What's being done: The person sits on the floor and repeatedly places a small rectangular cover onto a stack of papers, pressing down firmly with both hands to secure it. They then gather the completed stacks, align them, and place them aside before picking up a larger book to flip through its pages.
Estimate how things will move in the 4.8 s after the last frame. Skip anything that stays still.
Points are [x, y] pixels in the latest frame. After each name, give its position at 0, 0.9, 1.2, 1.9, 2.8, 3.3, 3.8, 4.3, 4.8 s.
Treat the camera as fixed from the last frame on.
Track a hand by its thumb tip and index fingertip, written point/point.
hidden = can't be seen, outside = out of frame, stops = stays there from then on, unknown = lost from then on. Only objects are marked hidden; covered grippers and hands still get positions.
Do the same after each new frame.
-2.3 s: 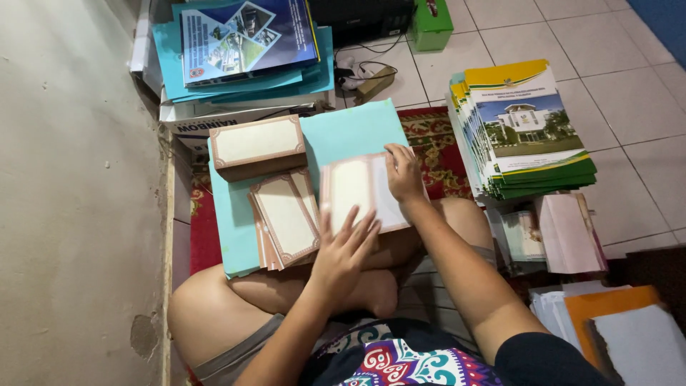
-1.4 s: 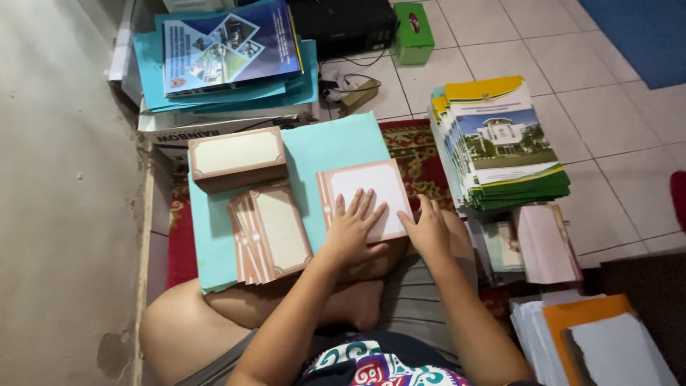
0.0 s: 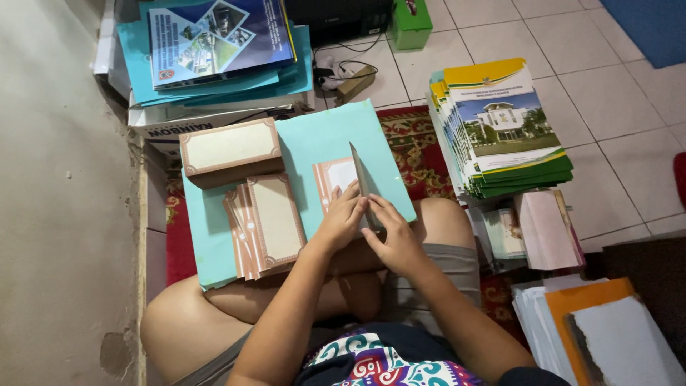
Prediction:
left hand: [368, 200]/[377, 197] [357, 199]/[366, 195] [340, 204]/[323, 166] [361, 195]/[355, 168] [358, 195]/[349, 169] [363, 184]/[362, 160] [361, 209]/[355, 179] [366, 183]/[359, 157] [364, 199]/[352, 175]
right hand: [364, 230]/[365, 201] [373, 213]/[361, 192] [370, 218]/[360, 194] [378, 215]/[361, 188] [367, 182]/[356, 157] [381, 224]/[371, 198] [363, 180]/[356, 155] [382, 224]/[371, 194] [361, 180]/[356, 157]

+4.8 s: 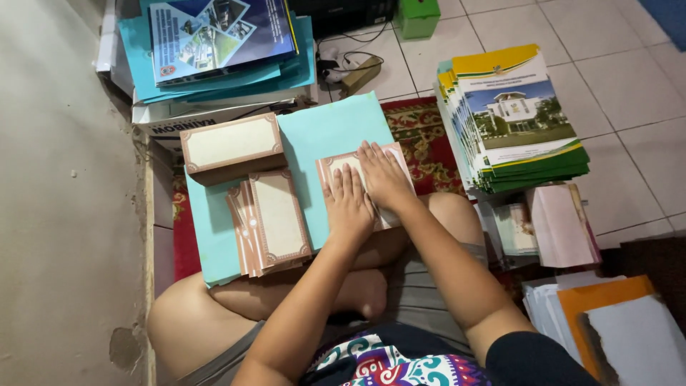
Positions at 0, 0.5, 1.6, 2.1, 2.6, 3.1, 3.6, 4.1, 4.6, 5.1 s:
folded card with brown border: [347, 193] [345, 192] [348, 191] [348, 199] [288, 211] [260, 230] stops
folded card with brown border: [397, 166] [397, 166] [380, 178] [377, 195] [360, 213] [368, 216] [371, 198] [374, 202] stops
left hand: [367, 196]/[354, 170] [368, 179]/[356, 156] [371, 219]/[376, 198] [371, 248]/[376, 212] [321, 257]/[328, 234] [363, 221]/[364, 201] [378, 219]/[370, 187] stops
right hand: [364, 175]/[359, 152] [386, 226]/[376, 198] [386, 188]/[382, 171] [388, 190]/[385, 175] [385, 189]/[385, 175] [379, 193]/[384, 176] [380, 194]/[386, 177] [397, 201]/[406, 180] [406, 208]/[406, 177] [404, 210]/[400, 181]

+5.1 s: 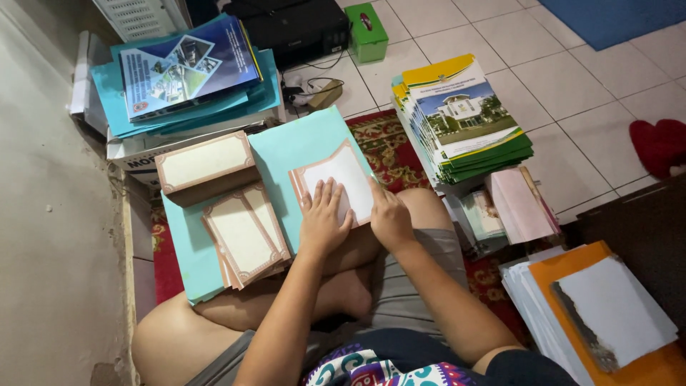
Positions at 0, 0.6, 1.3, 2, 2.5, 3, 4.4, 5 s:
folded card with brown border: [337, 188] [335, 187] [325, 197] stops
left hand: [352, 212]/[341, 186] [343, 194]/[342, 193] [328, 204]/[309, 177] [336, 206]/[323, 184] [334, 207]/[322, 183] [334, 206]/[323, 183] [338, 181]/[328, 161] [342, 178]/[336, 157]
right hand: [376, 203]/[368, 176] [349, 216]/[342, 197] [349, 218]/[338, 195] [355, 217]/[336, 195] [347, 197]/[329, 176] [341, 184]/[326, 164] [361, 221]/[351, 196] [356, 213]/[349, 188]

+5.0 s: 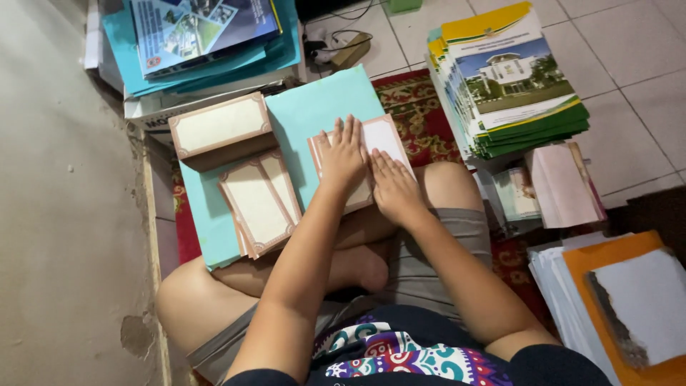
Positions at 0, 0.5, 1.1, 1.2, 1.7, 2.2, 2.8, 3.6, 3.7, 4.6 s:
folded card with brown border: [343, 169] [341, 167] [342, 167] [344, 168] [343, 166] [342, 179] [258, 205] stops
folded card with brown border: [384, 142] [384, 142] [384, 142] [384, 142] [377, 157] [369, 169] [342, 181] [326, 183] stops
left hand: [363, 148]/[358, 123] [366, 170]/[359, 144] [366, 166]/[358, 140] [366, 171]/[360, 145] [381, 211]/[378, 177] [347, 233]/[364, 213] [363, 204]/[364, 182] [329, 168]/[311, 143] [345, 172]/[333, 147] [354, 177]/[340, 153]
right hand: [376, 186]/[370, 158] [368, 162]/[367, 136] [369, 166]/[369, 139] [368, 163]/[369, 136] [396, 175]/[392, 155] [402, 168]/[410, 154] [403, 164]/[405, 160] [350, 215]/[353, 178] [354, 211]/[353, 178] [375, 192]/[355, 168]

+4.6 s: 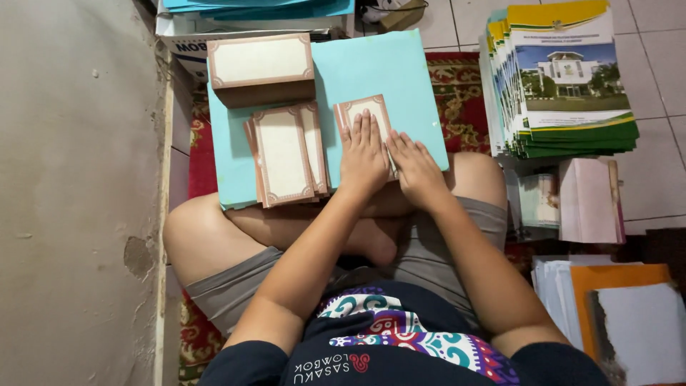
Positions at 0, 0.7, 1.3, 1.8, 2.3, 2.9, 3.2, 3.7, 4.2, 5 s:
folded card with brown border: [367, 137] [375, 163] [305, 141] hidden hidden hidden hidden hidden hidden hidden
loose pile of folded cards: [286, 155] [286, 155] [281, 154] [235, 163] [257, 139] [271, 131] [289, 126] [283, 132] [255, 41] [258, 62]
thick stack of folded cards: [262, 68] [262, 68] [262, 68] [262, 68] [262, 68] [262, 68] [262, 68] [262, 68] [262, 68] [270, 88]
left hand: [384, 147]/[375, 119] [385, 190]/[391, 171] [232, 144]/[221, 136] [216, 140]/[206, 142] [221, 151]/[205, 136] [264, 145]/[254, 141] [277, 147]/[271, 132] [252, 148]/[252, 135] [178, 58]/[182, 53] [231, 73]/[204, 65]
right hand: [401, 167]/[386, 138] [414, 165]/[403, 147] [321, 156]/[337, 123] [254, 176]/[261, 139] [279, 147]/[286, 127] [283, 147]/[282, 125] [287, 150]/[285, 129] [307, 136]/[311, 88] [302, 49]/[306, 45] [292, 62]/[300, 69]

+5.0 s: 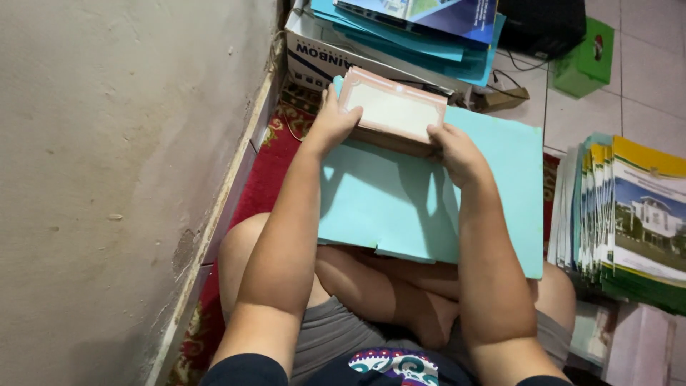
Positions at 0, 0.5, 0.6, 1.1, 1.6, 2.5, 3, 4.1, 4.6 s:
loose pile of folded cards: [393, 107] [390, 145] [397, 151] [436, 190] hidden hidden hidden hidden hidden
thick stack of folded cards: [390, 134] [391, 132] [400, 142] [450, 183] [463, 193] [469, 193] [478, 200] [478, 209] [468, 206]
left hand: [366, 108]/[332, 85] [345, 163]/[345, 114] [352, 169]/[352, 119] [420, 203]/[407, 148] [424, 213]/[412, 155] [460, 220]/[430, 156] [451, 217]/[429, 172] [427, 217]/[453, 179] [420, 217]/[425, 184]
right hand: [429, 122]/[428, 129] [412, 154]/[423, 124] [421, 163]/[435, 133] [454, 210]/[468, 195] [406, 215]/[411, 169] [439, 199]/[446, 206] [445, 236]/[495, 158] [462, 234]/[494, 184] [451, 221]/[471, 194]

